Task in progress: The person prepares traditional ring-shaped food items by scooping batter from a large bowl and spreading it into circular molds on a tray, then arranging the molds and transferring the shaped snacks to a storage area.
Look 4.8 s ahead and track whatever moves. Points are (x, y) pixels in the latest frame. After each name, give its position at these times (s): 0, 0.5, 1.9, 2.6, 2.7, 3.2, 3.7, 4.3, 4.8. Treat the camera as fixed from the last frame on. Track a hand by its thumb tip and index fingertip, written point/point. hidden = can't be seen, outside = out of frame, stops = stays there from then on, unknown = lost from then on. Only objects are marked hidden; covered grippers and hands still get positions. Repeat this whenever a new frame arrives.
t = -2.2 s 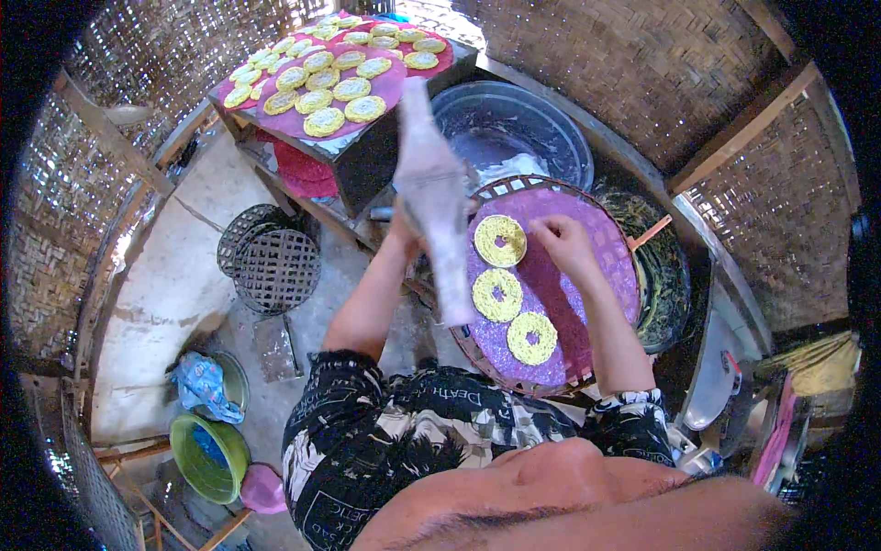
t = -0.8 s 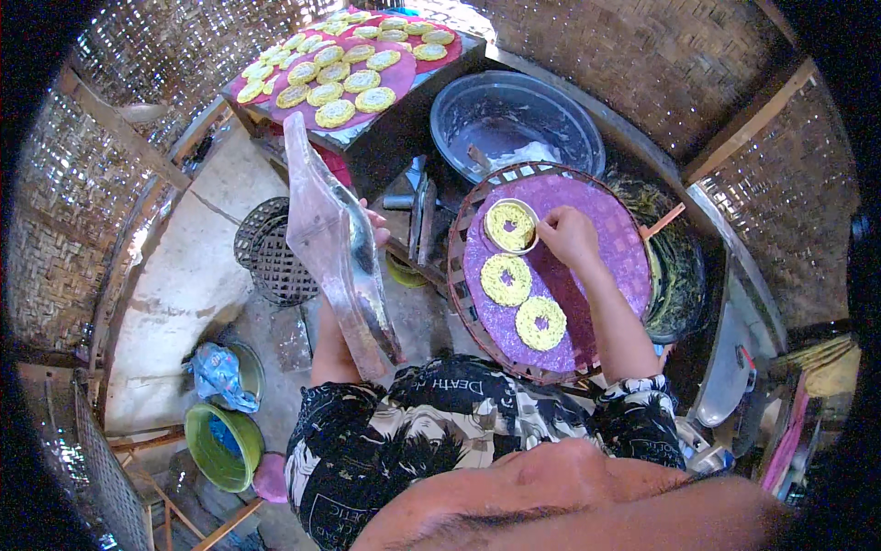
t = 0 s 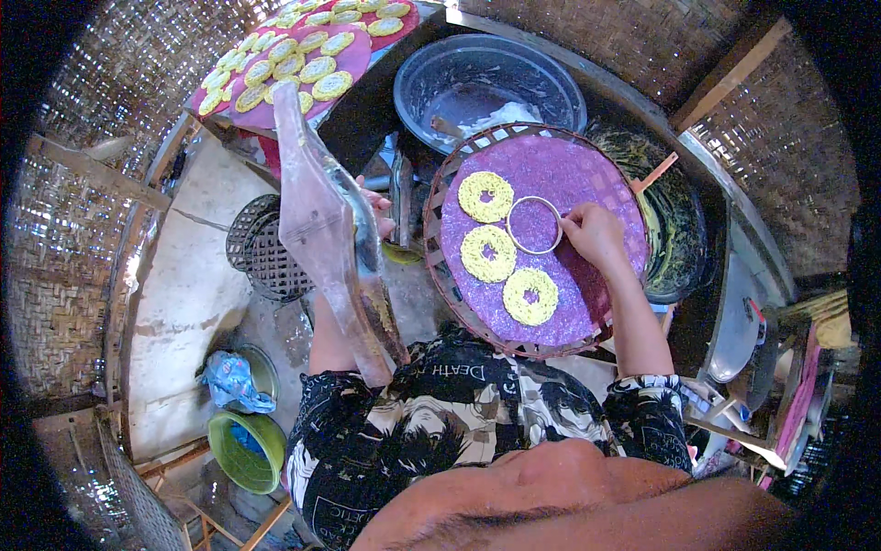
wooden dough press: (330, 227) (549, 189) (562, 205) (469, 156) (413, 184) (305, 276) (315, 309) (333, 356) (351, 369)
white ring mold: (534, 225) (525, 228) (525, 228) (525, 228) (525, 228) (525, 228) (518, 217) (515, 217) (553, 254)
left hand: (373, 218)/(369, 194) (504, 168)/(525, 128) (469, 92)/(504, 115) (466, 157)/(471, 142) (400, 162)/(424, 158) (293, 242)/(318, 230) (300, 278)/(334, 271) (355, 330)/(359, 325) (379, 345)/(366, 327)
right hand: (566, 223)/(573, 224) (595, 235)/(551, 252) (605, 235)/(605, 257) (551, 192)/(546, 192) (554, 204)/(564, 192) (541, 254)/(550, 211) (540, 201)/(549, 199) (543, 199)/(547, 197) (581, 236)/(588, 235)

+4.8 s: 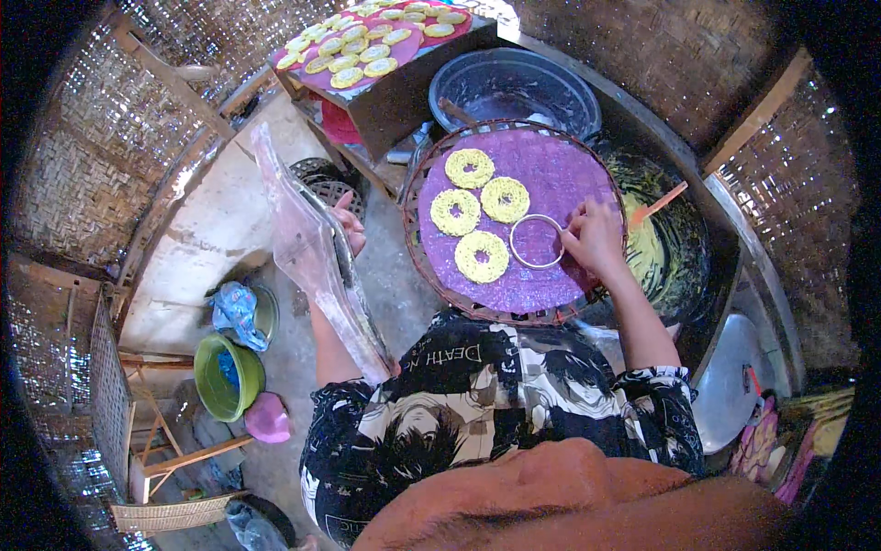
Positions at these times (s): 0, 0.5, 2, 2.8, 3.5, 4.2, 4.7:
wooden dough press: (314, 248) (403, 196) (281, 190) (162, 266) (171, 288) (217, 271) (429, 211)
white ring mold: (537, 241) (516, 241) stops
wooden batter spatula: hidden hidden (604, 291) (623, 269) (591, 241) (662, 172) (594, 171)
left hand: (341, 236)/(339, 222) (431, 210)/(418, 180) (207, 246)/(230, 203) (143, 334)/(144, 285) (155, 385)/(141, 320) (226, 260)/(220, 218) (448, 194)/(434, 147)
right hand: (569, 232)/(577, 234) (561, 197)/(580, 169) (612, 221)/(613, 217) (617, 231)/(622, 239) (583, 222)/(585, 244) (672, 201)/(648, 195) (615, 175)/(596, 142)

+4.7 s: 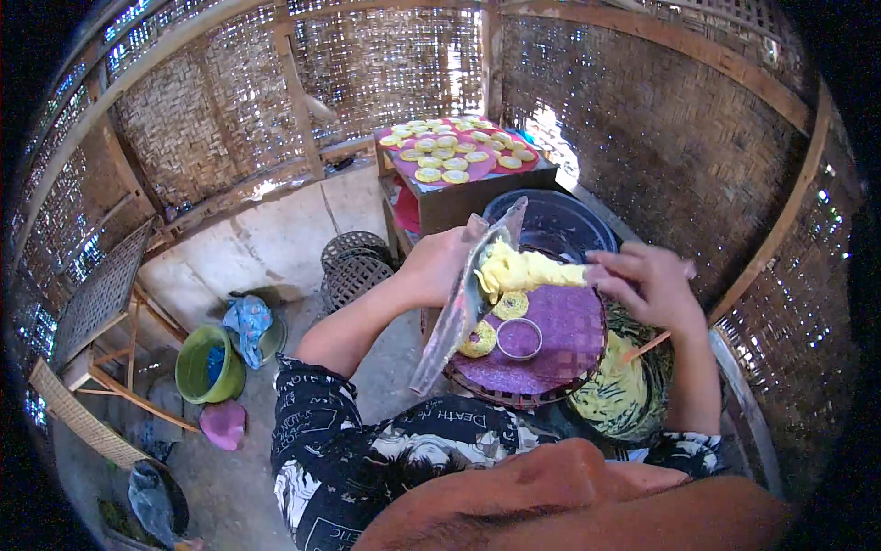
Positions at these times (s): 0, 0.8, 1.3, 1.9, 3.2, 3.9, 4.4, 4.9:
wooden dough press: (468, 287) (458, 285) (442, 264) (475, 286) (539, 257) (553, 246) (525, 214) (545, 269)
wooden batter spatula: (585, 275) (571, 281) (578, 247) (572, 280) (568, 221) (629, 255) (666, 323) (630, 435)
left hand: (485, 278)/(487, 244) (470, 274)/(464, 251) (458, 257)/(467, 238) (481, 276)/(476, 253) (543, 232)/(537, 215) (565, 229)/(563, 211) (547, 230)/(543, 200) (546, 288)/(591, 251)
right hand: (604, 287)/(596, 264) (591, 277)/(594, 263) (590, 267)/(598, 245) (554, 288)/(558, 275) (586, 278)/(583, 271) (627, 286)/(636, 281) (660, 354)/(667, 345) (645, 343)/(593, 314)

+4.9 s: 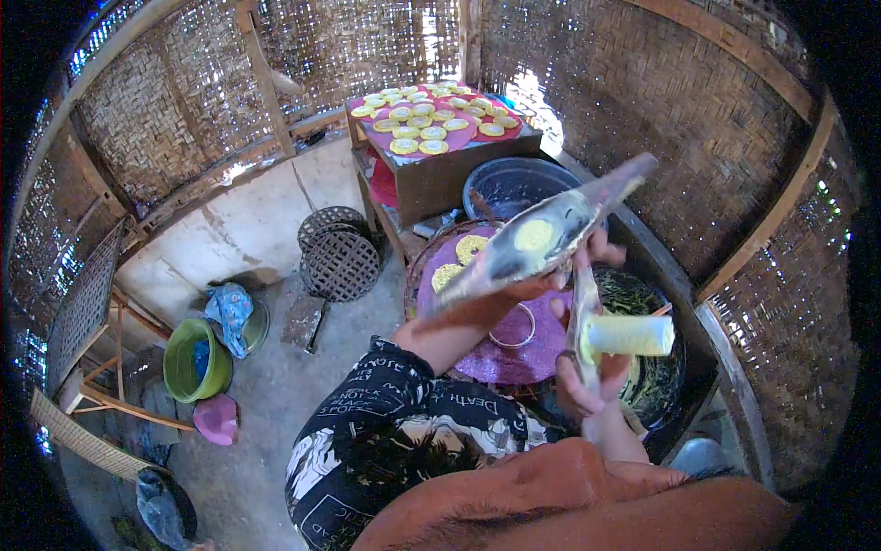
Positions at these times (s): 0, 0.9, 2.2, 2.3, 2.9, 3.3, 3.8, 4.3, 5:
wooden dough press: (548, 255) (542, 296) (551, 305) (543, 300) (551, 301) (532, 281) (443, 267) (367, 281) (372, 279)
left hand: (554, 282)/(601, 239) (536, 327)/(539, 298) (479, 209)/(508, 221) (471, 204)/(500, 216) (485, 215)/(503, 235) (451, 189)/(504, 204) (477, 264)/(476, 242) (432, 269)/(433, 246) (427, 272)/(429, 250)
right hand: (651, 333)/(597, 300) (536, 351)/(570, 286) (605, 311)/(577, 344) (594, 308)/(568, 336) (596, 319)/(587, 340) (575, 317)/(561, 328) (554, 310)/(555, 310) (551, 329)/(555, 329) (552, 325)/(558, 327)

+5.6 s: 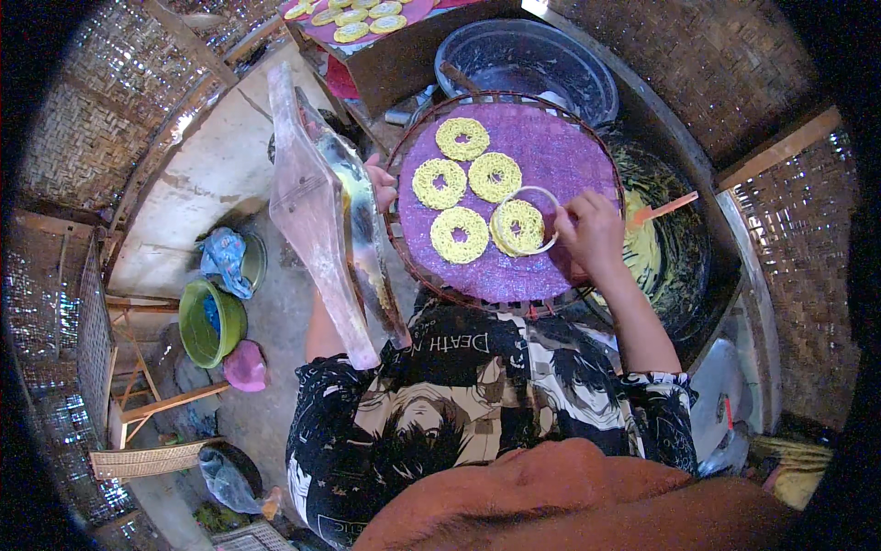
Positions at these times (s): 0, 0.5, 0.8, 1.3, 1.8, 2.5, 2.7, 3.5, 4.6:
wooden dough press: (328, 214) (323, 214) (313, 221) (325, 218) (359, 201) (542, 225) (563, 229) (565, 223) (386, 186)
white ring mold: (529, 220) (570, 246) (519, 253) stops
round bamboo tray with purple mesh: (504, 204) (504, 204) (504, 204) (507, 202) (518, 198) (527, 199) stops
left hand: (377, 190)/(378, 161) (386, 192)/(388, 164) (386, 184)/(388, 159) (398, 188)/(402, 163) (406, 189)/(411, 166) (454, 64)/(525, 72) (465, 91)/(520, 97) (473, 104)/(509, 120) (409, 161)/(427, 156)
right hand: (565, 213)/(575, 215) (597, 241)/(607, 243) (616, 228)/(628, 230) (611, 251)/(607, 253) (568, 292)/(554, 289) (618, 257)/(570, 283) (620, 246)/(588, 283) (611, 253)/(609, 278) (555, 260)/(565, 219)

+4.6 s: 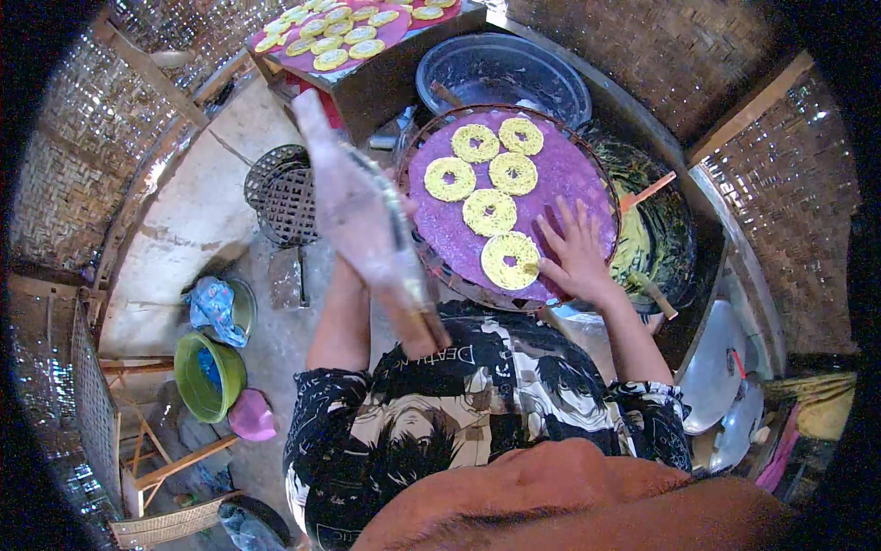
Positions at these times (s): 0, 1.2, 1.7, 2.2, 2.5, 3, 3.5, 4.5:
wooden dough press: (363, 214) (327, 233) (329, 233) (332, 231) (330, 232) (322, 243) (324, 243) (530, 139)
white ring mold: (511, 260) (511, 260) (511, 260) (511, 260) (510, 260) (513, 249) (544, 215) hidden
left hand: (384, 186)/(400, 179) (361, 214)/(369, 208) (366, 210)/(373, 203) (365, 208)/(371, 201) (389, 211)/(372, 204) (383, 221)/(363, 211) (379, 222)/(362, 210) (532, 168)/(529, 142)
right hand: (539, 262)/(543, 221) (520, 277)/(513, 228) (531, 294)/(528, 237) (540, 258)/(541, 230) (539, 252)/(544, 251) (547, 248)/(551, 247) (575, 214)/(579, 213) (543, 209)/(561, 126)

